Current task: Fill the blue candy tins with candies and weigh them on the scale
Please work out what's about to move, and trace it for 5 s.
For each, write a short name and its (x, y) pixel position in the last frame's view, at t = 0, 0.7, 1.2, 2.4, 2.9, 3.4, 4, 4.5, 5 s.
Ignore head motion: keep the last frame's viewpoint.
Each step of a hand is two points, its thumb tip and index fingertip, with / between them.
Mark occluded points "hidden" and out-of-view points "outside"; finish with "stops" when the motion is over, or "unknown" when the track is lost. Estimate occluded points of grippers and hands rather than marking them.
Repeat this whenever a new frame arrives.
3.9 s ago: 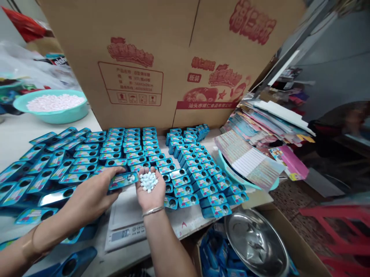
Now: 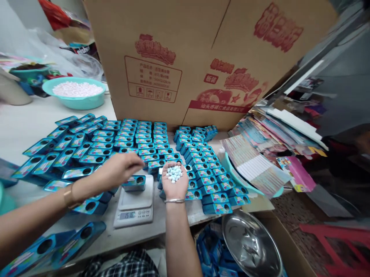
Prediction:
blue candy tin: (134, 182) (133, 183) (23, 119) (31, 142) stops
blue candy tin: (77, 244) (77, 244) (77, 244) (110, 197) (133, 187) (133, 187) (137, 186) (118, 175) outside
handful of pale blue candies: (174, 174) (175, 173) (175, 172) (169, 180) (172, 179) (162, 173) (162, 176) (161, 178) (160, 179)
left hand: (140, 166)/(142, 167) (133, 191)/(139, 170) (3, 113)/(14, 114) (109, 202)/(115, 172) (92, 197)/(52, 160) (83, 220)/(66, 188) (130, 193)/(132, 179) (118, 181)/(115, 167) outside
right hand: (180, 164)/(180, 165) (180, 164)/(182, 164) (176, 166)/(181, 163) (174, 168)/(175, 170) (176, 166)/(176, 169) (166, 161)/(165, 164) (168, 165)/(167, 166) (168, 169)/(167, 170) (164, 168)/(165, 167)

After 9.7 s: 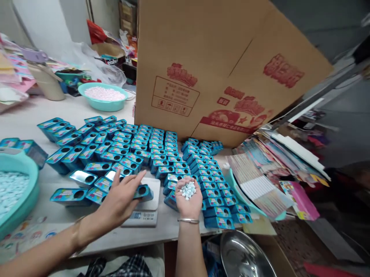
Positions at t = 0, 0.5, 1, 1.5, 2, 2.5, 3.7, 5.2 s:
blue candy tin: (139, 192) (143, 187) (143, 187) (144, 184) (23, 231) outside (153, 175) (150, 181)
handful of pale blue candies: (188, 190) (185, 188) (178, 182) (172, 183) (52, 147) (33, 164) (162, 176) (169, 178)
right hand: (191, 179)/(194, 181) (189, 176)/(191, 178) (182, 171)/(182, 174) (177, 174)/(176, 175) (65, 129)/(53, 136) (38, 154)/(33, 156) (170, 168)/(168, 170) (174, 166)/(173, 170)

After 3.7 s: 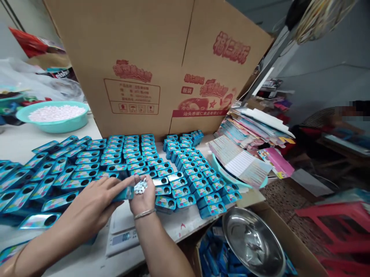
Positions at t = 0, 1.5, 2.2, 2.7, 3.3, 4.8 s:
blue candy tin: (121, 193) (123, 199) (120, 203) (120, 203) (126, 200) (126, 204)
handful of pale blue candies: (140, 187) (148, 186) (162, 182) (159, 182) (154, 189) (163, 185)
left hand: (123, 195)/(136, 178) (123, 203)/(122, 190) (66, 215)/(66, 192) (71, 219)/(76, 198) (125, 205)/(125, 193) (127, 210)/(123, 194)
right hand: (148, 175)/(144, 179) (152, 172)/(150, 177) (165, 171)/(165, 173) (163, 170)/(162, 172) (161, 178)/(159, 181) (167, 172)/(167, 176)

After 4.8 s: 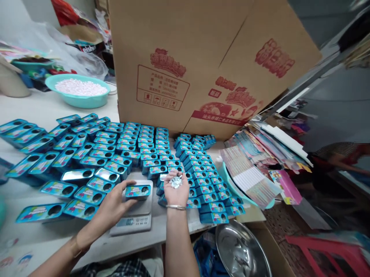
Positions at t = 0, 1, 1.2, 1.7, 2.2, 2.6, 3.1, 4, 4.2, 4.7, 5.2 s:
blue candy tin: (138, 192) (137, 192) (137, 190) (151, 177) (152, 178) (152, 177) (137, 187) (132, 189) (132, 189) (137, 186) (131, 190)
handful of pale blue candies: (176, 182) (173, 182) (169, 184) (162, 184) (161, 184) (164, 184) (178, 186) (182, 189) (178, 186) (157, 178) (156, 177)
left hand: (137, 197)/(135, 181) (123, 198)/(118, 173) (134, 197)/(132, 178) (145, 182)/(156, 172) (145, 180)/(157, 171) (148, 182)/(152, 168) (136, 193)/(135, 178) (123, 194)/(124, 173) (133, 194)/(133, 173) (144, 191)/(147, 177) (148, 183)/(148, 170)
right hand: (181, 170)/(181, 174) (179, 171)/(179, 174) (177, 174)/(175, 176) (168, 175)/(167, 177) (168, 174)/(167, 176) (172, 173)/(170, 175) (182, 174)/(182, 178) (186, 176)/(186, 183) (182, 173)/(181, 179) (166, 163)/(161, 169) (166, 163)/(160, 170)

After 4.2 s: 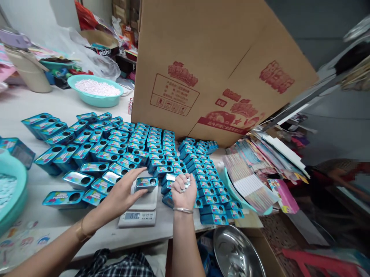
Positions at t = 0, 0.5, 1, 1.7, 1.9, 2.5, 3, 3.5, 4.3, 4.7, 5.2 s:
blue candy tin: (146, 183) (150, 181) (149, 182) (149, 182) (149, 182) (149, 182) (148, 183) (163, 171) (149, 185) stops
handful of pale blue candies: (186, 185) (166, 176) (166, 174) (171, 173) (180, 174) (191, 181) (183, 183) (169, 182) (186, 183) (190, 184) (192, 187)
left hand: (146, 188)/(146, 169) (153, 187)/(156, 175) (159, 180)/(158, 168) (156, 178)/(158, 168) (148, 171)/(149, 162) (150, 178)/(150, 168) (143, 188)/(147, 179) (152, 177)/(161, 168) (145, 191)/(144, 174) (116, 184)/(114, 167) (141, 192)/(143, 173)
right hand: (190, 173)/(189, 178) (176, 162)/(171, 168) (175, 163)/(170, 168) (177, 163)/(173, 168) (185, 164)/(183, 169) (196, 170)/(196, 176) (189, 173)/(188, 177) (175, 173)/(174, 175) (191, 173)/(191, 177) (192, 174)/(193, 180) (196, 176)/(196, 182)

